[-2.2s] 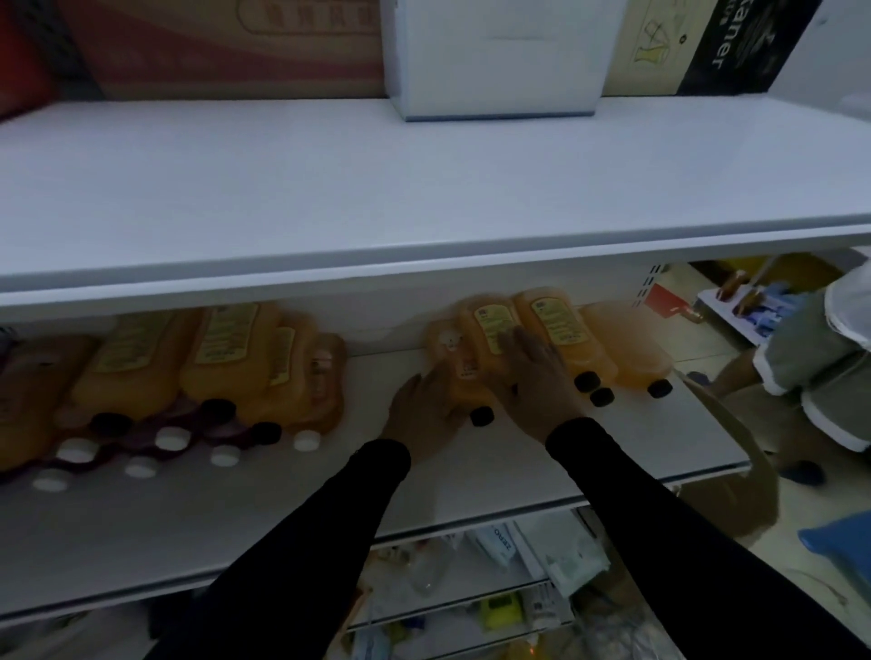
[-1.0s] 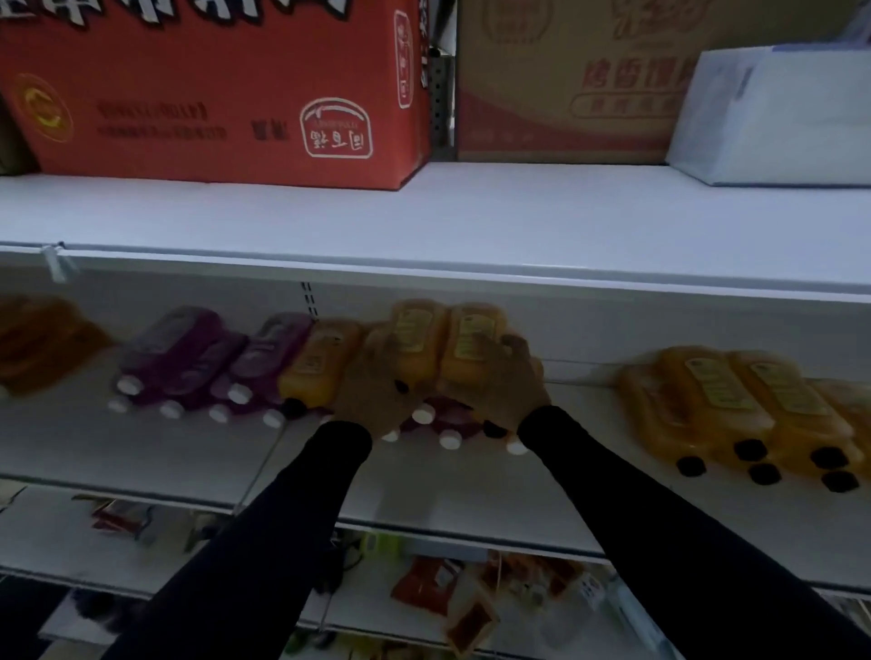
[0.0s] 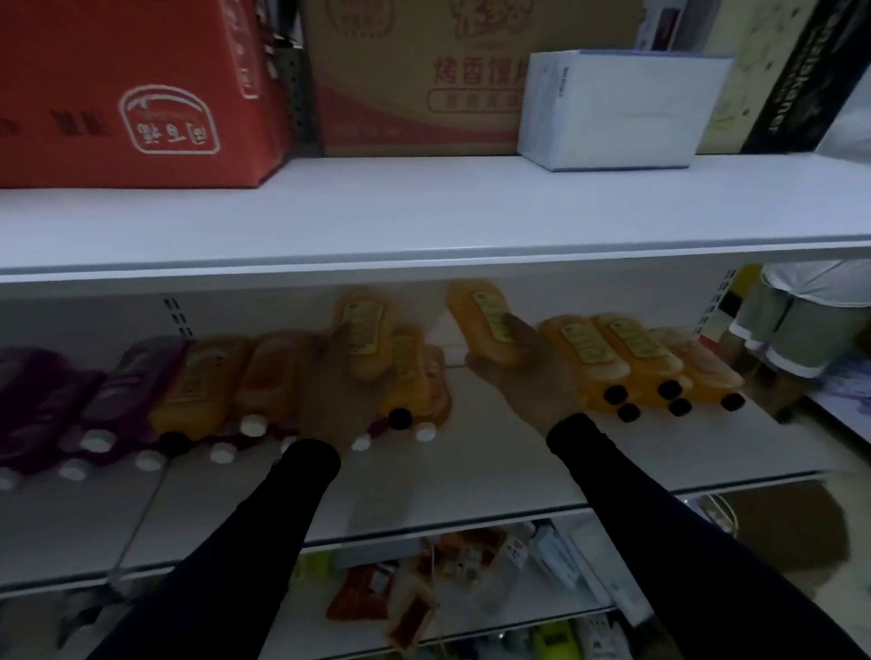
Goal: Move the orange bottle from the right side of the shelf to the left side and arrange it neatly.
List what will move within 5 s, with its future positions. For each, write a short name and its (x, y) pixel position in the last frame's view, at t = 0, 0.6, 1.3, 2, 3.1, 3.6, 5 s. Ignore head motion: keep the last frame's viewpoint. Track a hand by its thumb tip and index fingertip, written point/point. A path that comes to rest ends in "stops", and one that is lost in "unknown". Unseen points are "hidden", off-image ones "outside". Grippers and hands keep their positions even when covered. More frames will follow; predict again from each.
yellow bottle with black cap: (363, 333) (498, 389) (504, 380) stops
yellow bottle with black cap: (486, 323) (626, 330) (613, 321) (616, 328) stops
yellow bottle with black cap: (406, 370) (406, 370) (406, 370) (400, 365) (525, 355) (531, 359) (531, 359)
orange bottle with white cap: (433, 388) (433, 388) (433, 388) (433, 388) (433, 388) (423, 387) (442, 406)
orange bottle with white cap: (272, 378) (272, 378) (272, 378) (272, 378) (272, 378) (281, 380) (274, 404)
left hand: (400, 369)/(363, 330) (540, 411)/(491, 385) (533, 389)/(500, 355) (305, 392)/(301, 349) (364, 404)/(337, 368) (310, 410)/(289, 371) (305, 440)/(259, 400)
right hand: (466, 357)/(502, 316) (618, 362)/(638, 324) (606, 337)/(620, 301) (363, 414)/(387, 348) (510, 383)/(527, 343) (419, 402)/(423, 365) (427, 446)/(444, 396)

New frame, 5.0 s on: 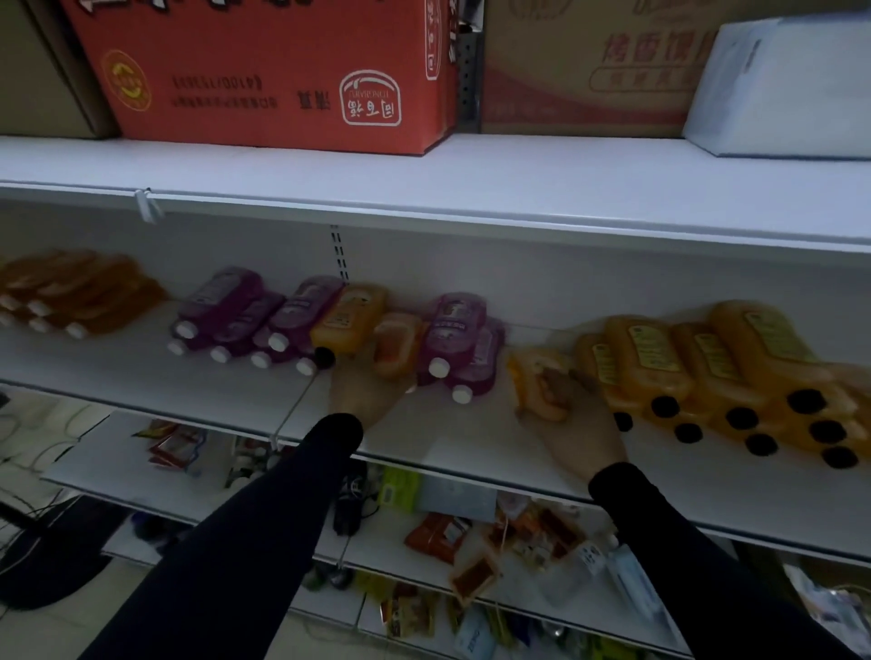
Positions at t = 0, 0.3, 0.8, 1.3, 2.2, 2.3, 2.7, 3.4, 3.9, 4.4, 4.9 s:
orange bottle with white cap: (540, 381) (458, 324) (182, 318) (116, 304) (161, 310) stops
orange bottle with white cap: (396, 344) (326, 348) (26, 374) outside (38, 279) (62, 277) (145, 285) (135, 286) (130, 290) stops
yellow bottle with black cap: (347, 320) (347, 320) (347, 320) (347, 320) (347, 320) (347, 320) (347, 320) (347, 320) (347, 320) (354, 320) (402, 310)
left hand: (415, 377)/(386, 337) (339, 386)/(298, 339) (11, 411)/outside outside outside outside (100, 305)/(92, 270) (90, 288)/(97, 272) (151, 308)/(176, 293) (261, 327)/(276, 308) (314, 316)/(328, 304)
right hand: (518, 410)/(543, 372) (434, 369)/(457, 317) (135, 365)/(151, 321) (55, 325)/(83, 318) (114, 320)/(135, 306) (116, 316)/(138, 299) (142, 289)/(165, 276) (175, 298)/(196, 288) (215, 344)/(246, 332) (310, 344)/(352, 303) (344, 330)/(393, 305)

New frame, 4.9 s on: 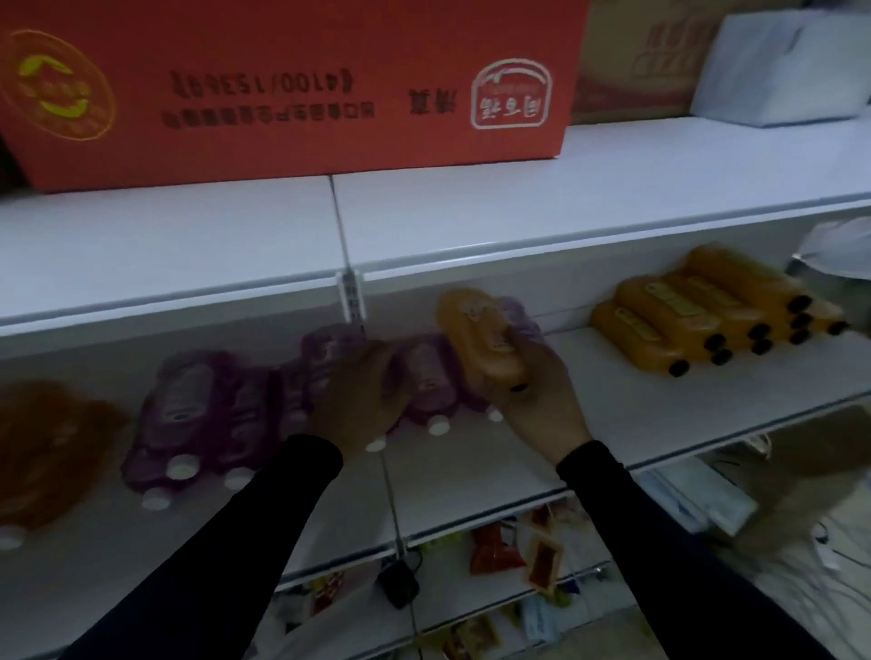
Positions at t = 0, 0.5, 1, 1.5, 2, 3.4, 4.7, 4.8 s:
yellow bottle with black cap: (480, 336) (713, 320) (691, 293) (702, 290) (701, 287) (701, 287) hidden hidden
purple bottle with white cap: (517, 324) (517, 324) (517, 324) (517, 335) (521, 335) (479, 341) (453, 345) (453, 344)
purple bottle with white cap: (188, 406) (188, 406) (188, 406) (188, 406) (188, 406) (402, 349) (402, 360) (402, 360)
purple bottle with white cap: (147, 456) (147, 456) (147, 456) (147, 456) (147, 456) (147, 456) (239, 394) (264, 386)
left hand: (414, 376)/(404, 356) (621, 354)/(605, 325) (625, 334)/(593, 310) (592, 329)/(551, 314) (478, 374)/(449, 351) (436, 371)/(395, 335) (240, 406)/(221, 401) (268, 399)/(253, 388)
right hand: (474, 379)/(496, 333) (709, 345)/(753, 308) (719, 313)/(734, 277) (694, 313)/(692, 283) (532, 363)/(520, 332) (470, 379)/(483, 327) (424, 380)/(436, 358) (425, 380)/(437, 358)

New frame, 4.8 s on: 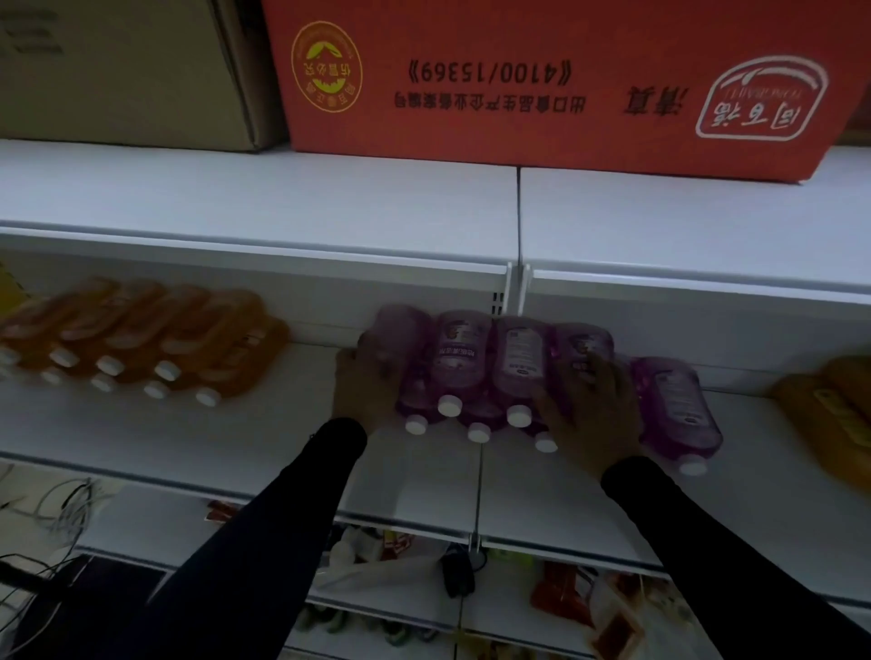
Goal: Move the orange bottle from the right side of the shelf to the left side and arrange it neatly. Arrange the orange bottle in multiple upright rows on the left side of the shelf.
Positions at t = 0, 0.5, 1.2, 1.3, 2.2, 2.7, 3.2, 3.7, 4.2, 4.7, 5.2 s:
purple bottle with white cap: (395, 347) (408, 348) (370, 355) (370, 355) hidden hidden hidden hidden hidden hidden hidden
orange bottle with white cap: (30, 327) (30, 327) (30, 327) (30, 327) outside outside outside outside outside stops
orange bottle with white cap: (61, 316) (61, 316) (61, 316) (61, 316) (61, 316) (61, 316) (61, 316) (61, 316) (61, 316) (29, 312) outside
left hand: (395, 359)/(385, 346) (403, 385)/(380, 351) outside outside outside outside outside outside outside outside outside
right hand: (542, 389)/(561, 371) (512, 388)/(539, 348) (112, 419)/(118, 374) (56, 412)/(91, 370) outside outside outside outside outside/(10, 253) (25, 350)/(19, 309) outside

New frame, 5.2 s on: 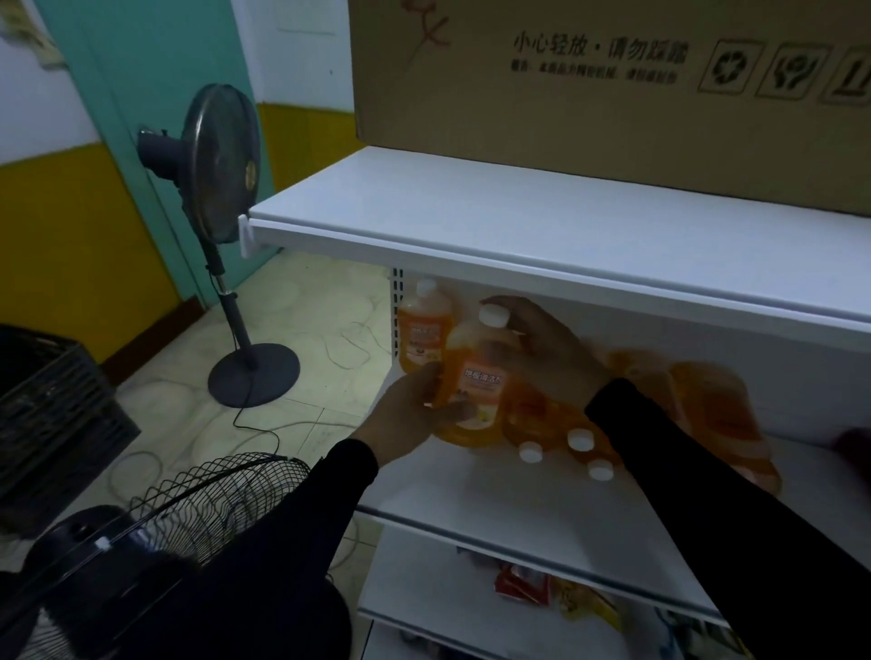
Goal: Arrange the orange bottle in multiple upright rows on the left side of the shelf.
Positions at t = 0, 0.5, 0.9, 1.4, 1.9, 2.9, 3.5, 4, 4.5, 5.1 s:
orange bottle with white cap: (476, 377) (416, 364) (414, 357) (415, 355) (419, 330) stops
orange bottle with white cap: (528, 415) (528, 415) (528, 415) (528, 415) (462, 390) (408, 406) (399, 381) stops
left hand: (475, 406)/(471, 371) (416, 434)/(384, 397) (420, 451)/(386, 407) (420, 452)/(385, 409) (420, 454)/(395, 418) (410, 468)/(358, 437) (407, 469)/(356, 426) (406, 471)/(355, 427) (407, 471)/(360, 427) (543, 446)/(523, 380)
right hand: (477, 347)/(480, 303) (397, 366)/(416, 319) (404, 360)/(429, 311) (405, 357)/(436, 309) (446, 440)/(458, 389) (399, 415)/(422, 344) (394, 387)/(425, 330) (393, 387)/(423, 332) (398, 386)/(432, 327) (574, 432)/(551, 381)

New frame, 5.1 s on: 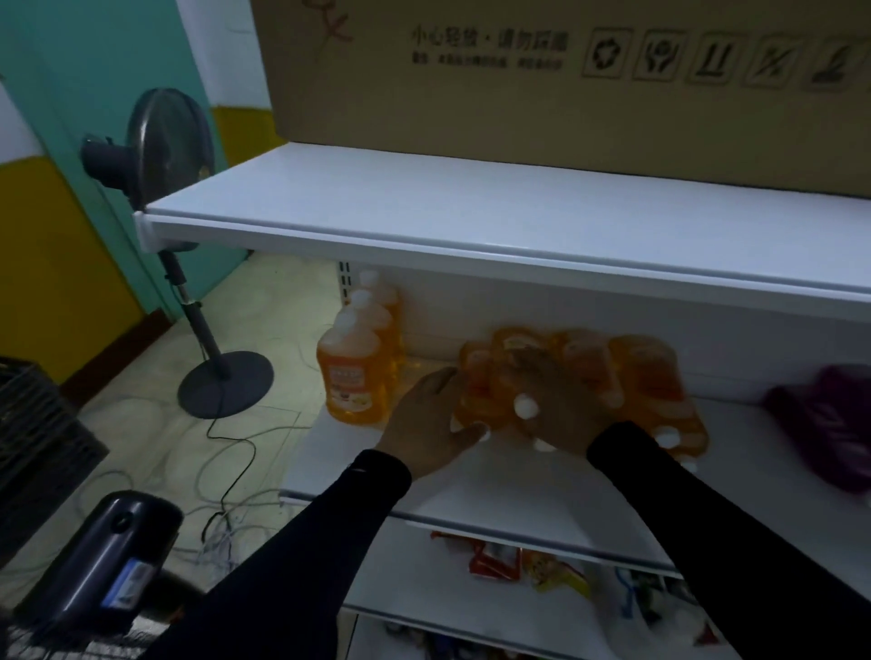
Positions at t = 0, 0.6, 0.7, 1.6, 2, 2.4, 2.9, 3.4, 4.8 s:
orange bottle with white cap: (523, 365) (457, 363) (449, 353) (474, 360) (480, 368) (461, 351) (435, 333) (436, 327) (433, 322)
left hand: (489, 422)/(469, 362) (468, 411)/(442, 363) (450, 445)/(411, 390) (505, 412)/(460, 339) (496, 420)/(471, 345) (481, 393)/(460, 346) (445, 478)/(415, 421) (443, 477)/(414, 419) (448, 464)/(416, 408)
right hand: (521, 408)/(498, 361) (455, 363)/(460, 311) (443, 348)/(455, 300) (469, 350)/(476, 308) (478, 357)/(468, 314) (465, 366)/(453, 304) (419, 336)/(439, 294) (422, 331)/(448, 285) (459, 388)/(474, 328)

